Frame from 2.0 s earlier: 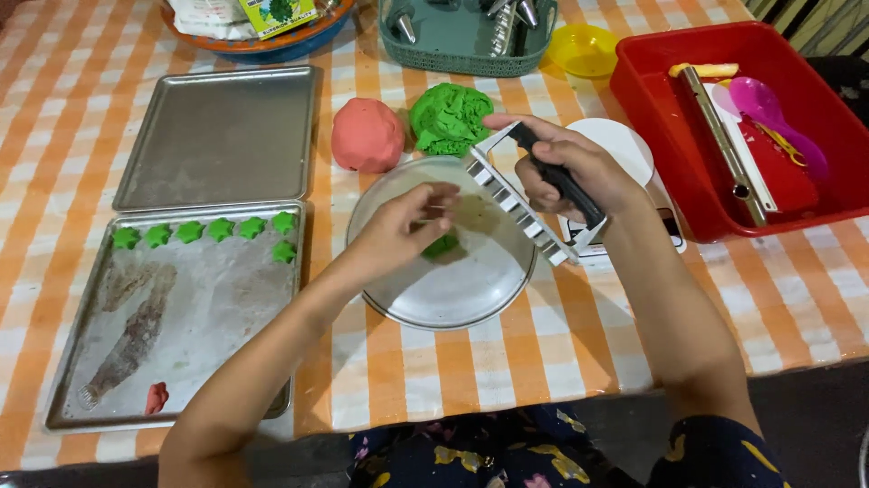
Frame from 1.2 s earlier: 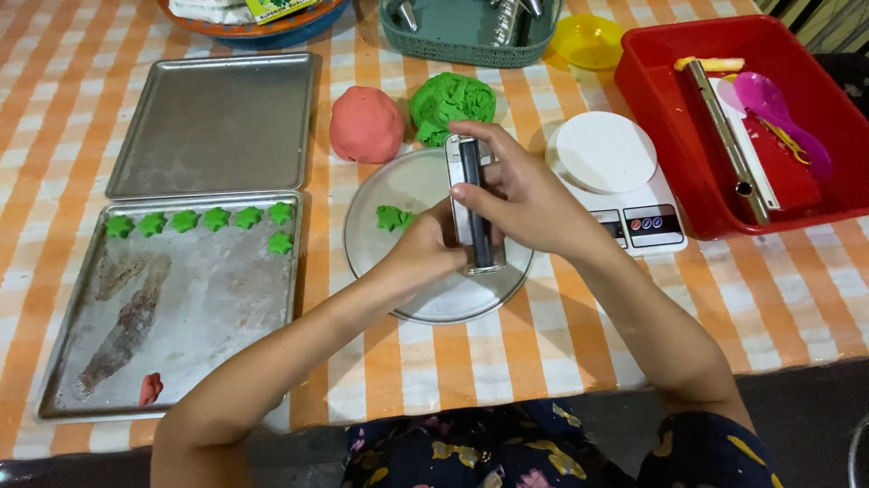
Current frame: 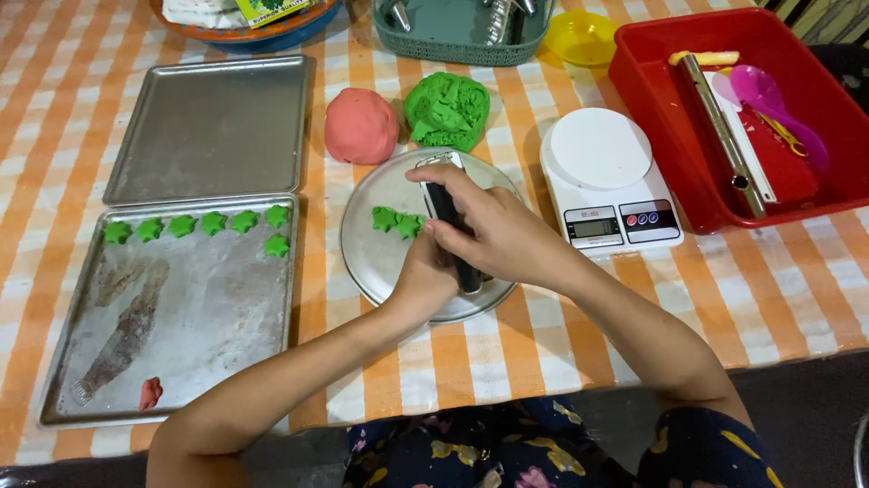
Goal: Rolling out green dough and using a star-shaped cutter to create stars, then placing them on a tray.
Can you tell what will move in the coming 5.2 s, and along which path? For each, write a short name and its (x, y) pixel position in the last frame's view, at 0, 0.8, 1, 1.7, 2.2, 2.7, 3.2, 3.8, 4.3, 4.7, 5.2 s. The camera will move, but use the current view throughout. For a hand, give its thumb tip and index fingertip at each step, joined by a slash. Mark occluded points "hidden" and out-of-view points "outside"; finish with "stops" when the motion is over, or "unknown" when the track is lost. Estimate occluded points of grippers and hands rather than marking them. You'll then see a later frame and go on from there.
metal cutter with black handle: (448, 224) (458, 218) (462, 215) (477, 202) (502, 182) (515, 242) stops
green dough star: hidden hidden hidden hidden (450, 247) (251, 236) (247, 246) stops
left hand: (481, 258)/(474, 234) (458, 261)/(468, 221) (456, 240)/(470, 219) (446, 237)/(468, 235) (443, 252)/(450, 235) (254, 249)/(245, 225) (243, 249)/(235, 240) (228, 247)/(235, 241) (254, 258)/(239, 244) (243, 252)/(236, 237) (248, 253)/(248, 240)
right hand: (440, 226)/(415, 181) (443, 216)/(416, 173) (448, 193)/(426, 149) (466, 174)/(445, 124) (491, 150)/(473, 108) (496, 215)/(474, 198) stops

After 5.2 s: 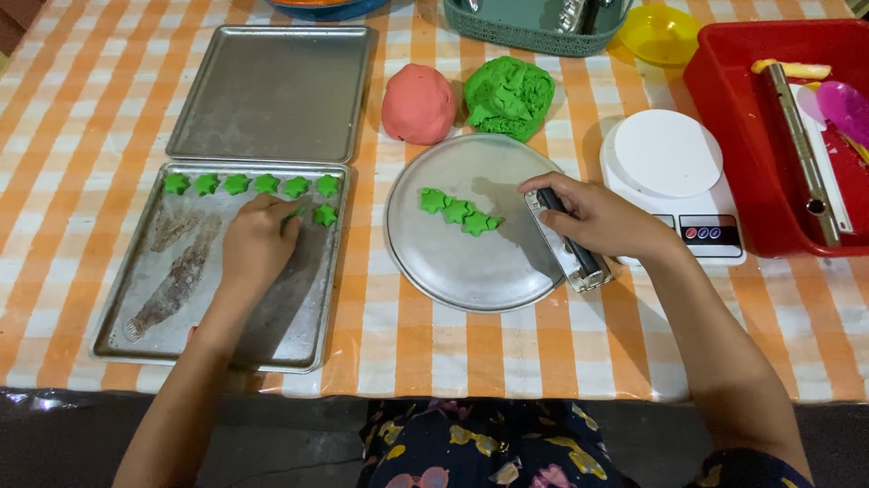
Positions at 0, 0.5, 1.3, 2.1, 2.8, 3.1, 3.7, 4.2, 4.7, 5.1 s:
metal cutter with black handle: (566, 237) (598, 142) (595, 106) (597, 115) stops
green dough star: (433, 201) (433, 201) (440, 202) (431, 203) (477, 195) (504, 184) (538, 146) (544, 142) (554, 169) (550, 193)
green dough star: (456, 211) (456, 211) (456, 211) (456, 211) (482, 212) (500, 219) (512, 188) (513, 184) (499, 168) (509, 172)
green dough star: (477, 222) (477, 222) (477, 222) (477, 222) (477, 222) (495, 246) (505, 217) (511, 213) (499, 196) (501, 204)
left hand: (295, 218)/(296, 205) (383, 222)/(390, 202) (427, 201)/(449, 183) (418, 188)/(434, 176) (476, 178)/(500, 170) (506, 159)/(527, 127) (506, 197)/(504, 178) (513, 197)/(510, 179) (501, 178)/(501, 160) (510, 180)/(510, 163)
right hand: (549, 213)/(527, 190) (581, 123)/(589, 74) (579, 112)/(566, 101) (534, 198)/(517, 188) (487, 215)/(476, 181) (507, 196)/(503, 192) (538, 165)/(530, 160) (545, 161)/(538, 157) (534, 184)/(526, 162) (507, 199)/(510, 189)

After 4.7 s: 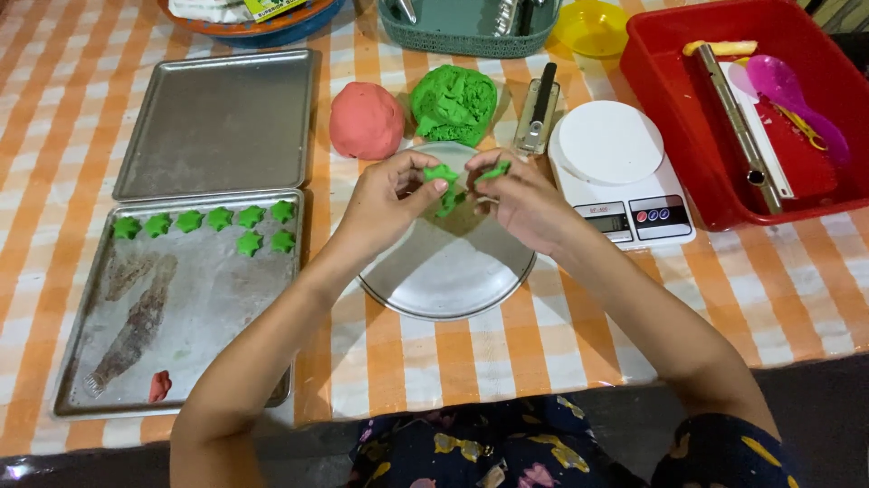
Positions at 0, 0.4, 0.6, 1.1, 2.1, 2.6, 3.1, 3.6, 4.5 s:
green dough star: (496, 171) (494, 195) (493, 195) (493, 197) (489, 205) (490, 206) (495, 194) (507, 187) (501, 200)
green dough star: (440, 176) (448, 179) (447, 183) (241, 204) (221, 242) (217, 246) stops
green dough star: (449, 202) (451, 211) (463, 215) (467, 227) (459, 234) (460, 235) (473, 240) (480, 249) (455, 208)
left hand: (444, 185)/(443, 168) (451, 187)/(450, 170) (446, 187)/(447, 170) (249, 219)/(242, 198) (220, 247)/(208, 235) (223, 253)/(213, 240) (266, 234)/(260, 210) (475, 262)/(487, 241) (461, 216)/(462, 191)
right hand: (478, 188)/(470, 167) (453, 205)/(455, 195) (458, 205)/(457, 198) (461, 208)/(459, 206) (457, 213)/(457, 212) (459, 213)/(457, 212) (469, 193)/(461, 192) (495, 163)/(486, 172) (463, 206)/(461, 204)

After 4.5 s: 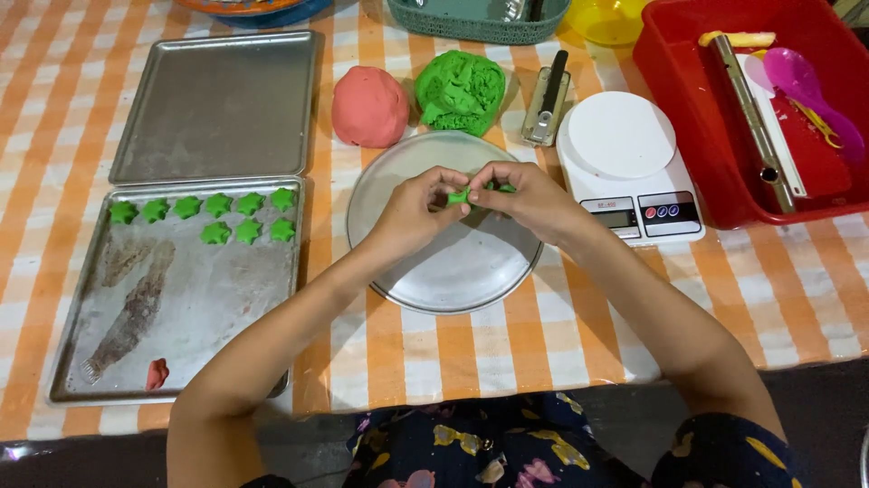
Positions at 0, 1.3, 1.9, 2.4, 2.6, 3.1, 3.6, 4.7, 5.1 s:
green dough star: (506, 191) (500, 202) (498, 205) (497, 207) (496, 206) (488, 198) (486, 210) (465, 208) (463, 196)
green dough star: (459, 198) (427, 186) (174, 235) (187, 236) stops
left hand: (465, 206)/(467, 180) (432, 195)/(432, 175) (173, 230)/(170, 229) (181, 229)/(179, 225) (182, 229)/(177, 225) (292, 214)/(293, 201) (485, 226)/(489, 196) (468, 197)/(466, 187) (457, 191)/(461, 183)
right hand: (467, 196)/(466, 194) (477, 186)/(473, 180) (474, 188)/(475, 188) (474, 189)/(474, 191) (475, 190)/(474, 190) (482, 162)/(463, 171) (503, 155)/(462, 167) (471, 189)/(469, 176) (485, 176)/(471, 174)

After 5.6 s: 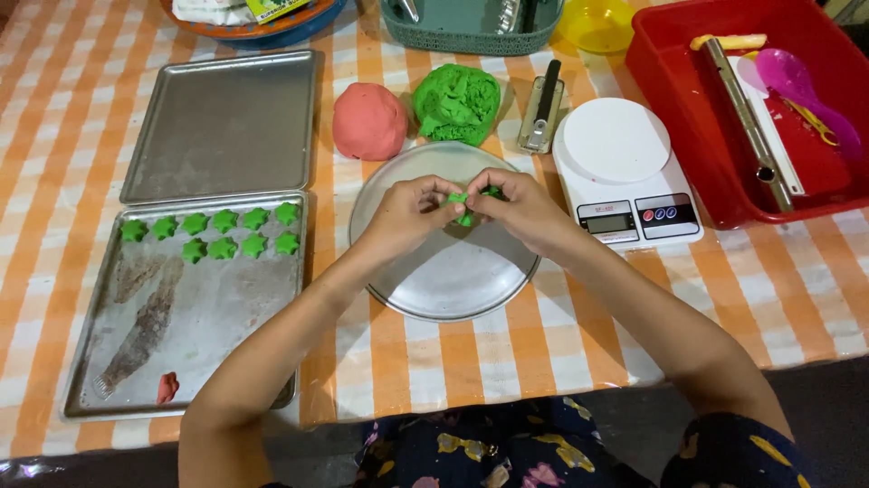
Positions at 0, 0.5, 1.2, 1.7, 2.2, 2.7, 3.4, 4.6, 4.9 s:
green dough star: (462, 207) (452, 198) (457, 190) (456, 193) (472, 196) (485, 198) (501, 202) stops
left hand: (461, 207)/(462, 196) (451, 200)/(454, 186) (456, 196)/(456, 186) (455, 199)/(463, 185) (467, 209)/(468, 191) (474, 226)/(481, 190) (231, 256)/(225, 240) (245, 231)/(247, 220) (252, 242)/(253, 233)
right hand: (465, 199)/(462, 200) (483, 191)/(479, 180) (476, 189)/(467, 178) (473, 190)/(465, 191) (479, 172)/(459, 177) (485, 187)/(469, 182) (490, 179)/(472, 183) (482, 170)/(480, 194) (479, 176)/(476, 199)

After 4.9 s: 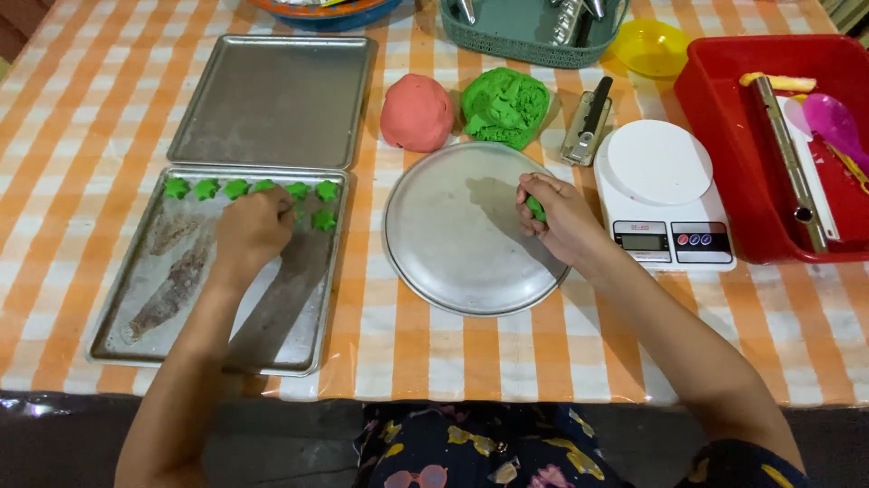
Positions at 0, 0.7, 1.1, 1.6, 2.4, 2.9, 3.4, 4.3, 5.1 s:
green dough star: hidden hidden hidden hidden (236, 214) (263, 218) (263, 216) stops
left hand: (288, 215)/(290, 206) (284, 210)/(279, 202) (281, 216)/(282, 210) (243, 217)/(256, 203) (239, 217)/(234, 200) (252, 216)/(257, 199) (258, 227)/(258, 207) (428, 177)/(438, 156) (520, 83)/(495, 56)
right hand: (523, 177)/(517, 200) (523, 175)/(515, 201) (521, 179)/(513, 202) (519, 181)/(515, 202) (517, 180)/(512, 202) (518, 180)/(513, 201) (516, 180)/(511, 201) (471, 79)/(478, 63) (497, 108)/(499, 81)

